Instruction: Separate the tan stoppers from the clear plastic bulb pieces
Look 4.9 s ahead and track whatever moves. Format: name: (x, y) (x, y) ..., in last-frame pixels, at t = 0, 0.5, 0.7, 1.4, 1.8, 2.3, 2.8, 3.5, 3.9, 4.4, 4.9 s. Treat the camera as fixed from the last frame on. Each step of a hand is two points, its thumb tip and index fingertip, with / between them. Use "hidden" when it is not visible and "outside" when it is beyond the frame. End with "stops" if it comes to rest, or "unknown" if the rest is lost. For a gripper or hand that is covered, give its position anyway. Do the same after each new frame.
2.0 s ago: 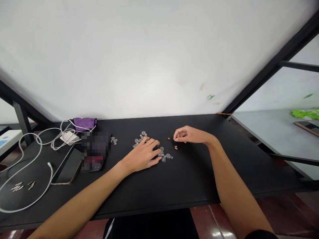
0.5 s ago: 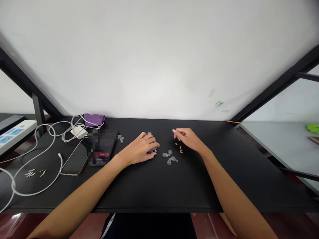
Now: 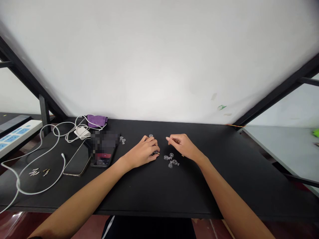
clear plastic bulb: (157, 152) (158, 145) (156, 144) (162, 138) (160, 140) (159, 143) (159, 144) (164, 161) (164, 163) stops
tan stopper: hidden (162, 144) (160, 143) (166, 138) (164, 139) (163, 141) (164, 143) (179, 145) (181, 149) (180, 149) (182, 151)
left hand: (158, 154)/(159, 154) (160, 146)/(161, 146) (160, 145)/(161, 144) (144, 130)/(149, 130) (160, 143)/(159, 139) (161, 145)/(162, 141) (161, 146)/(161, 145) (164, 163)/(161, 161) (165, 167)/(163, 163) (160, 149)/(158, 148) (157, 147)/(160, 143)
right hand: (167, 138)/(173, 147) (162, 143)/(166, 150) (161, 144)/(163, 149) (166, 137)/(170, 143) (164, 138)/(168, 144) (164, 139)/(169, 147) (166, 142)/(169, 146) (178, 145)/(181, 147) (181, 150)/(182, 150) (181, 148)/(182, 148) (177, 139)/(180, 142)

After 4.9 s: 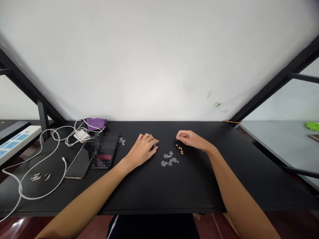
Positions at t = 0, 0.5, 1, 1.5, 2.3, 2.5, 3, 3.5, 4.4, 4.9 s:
clear plastic bulb: (155, 145) (156, 146) (157, 145) (160, 146) (161, 157) stops
tan stopper: hidden (158, 148) (160, 146) (162, 145) (176, 144) (176, 143) (176, 142) (176, 145) stops
left hand: (157, 146)/(159, 142) (156, 147)/(158, 145) (157, 148)/(159, 146) (162, 148)/(160, 148) (163, 161)/(162, 157) (160, 153)/(159, 150) (153, 144)/(154, 145) (154, 144)/(153, 148) (152, 147)/(152, 148) (154, 149)/(154, 148)
right hand: (176, 137)/(179, 140) (172, 135)/(175, 139) (163, 143)/(166, 147) (163, 142)/(166, 148) (175, 143)/(178, 144) (175, 144)/(177, 145) (176, 141)/(178, 144) (176, 143)/(179, 145) (175, 140)/(179, 144) (175, 137)/(178, 141)

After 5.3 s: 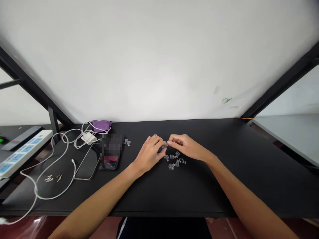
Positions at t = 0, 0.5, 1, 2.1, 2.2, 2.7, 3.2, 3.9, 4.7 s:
clear plastic bulb: (164, 145) (164, 143) (165, 145) (169, 151) stops
clear plastic bulb: hidden hidden hidden hidden hidden (158, 144) (164, 143) stops
tan stopper: (167, 144) (167, 142) (177, 139) (179, 136) (178, 148) (178, 148) hidden hidden hidden
tan stopper: hidden hidden hidden hidden hidden (162, 144) (168, 142) stops
left hand: (165, 147)/(167, 146) (165, 146)/(167, 144) (166, 147)/(167, 146) (155, 141)/(157, 140) (157, 142)/(160, 141) (162, 146)/(163, 144) (165, 145)/(168, 143) stops
right hand: (168, 141)/(172, 147) (167, 141)/(171, 146) (176, 139)/(179, 142) (177, 135)/(180, 138) (177, 135)/(181, 138) (177, 135)/(180, 138) (172, 139)/(174, 142) (169, 141)/(174, 147) (170, 140)/(173, 146)

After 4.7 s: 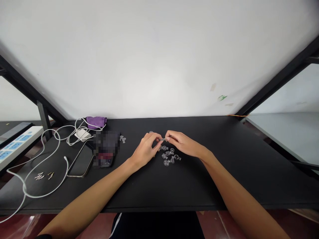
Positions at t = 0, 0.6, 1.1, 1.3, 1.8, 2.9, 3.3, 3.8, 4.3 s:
tan stopper: (165, 139) (177, 144) (180, 148) (181, 149) hidden hidden hidden hidden hidden
left hand: (161, 142)/(162, 140) (161, 142)/(161, 141) (162, 148)/(160, 144) (161, 150)/(161, 146) (161, 146)/(161, 144) (163, 146)/(160, 145) (161, 148)/(160, 146) stops
right hand: (166, 137)/(169, 143) (176, 144)/(180, 144) (181, 150)/(181, 149) (176, 145)/(179, 145) (165, 141)/(169, 146) (166, 138)/(171, 145) (168, 139)/(172, 142) (168, 140)/(172, 143) (168, 143)/(173, 145)

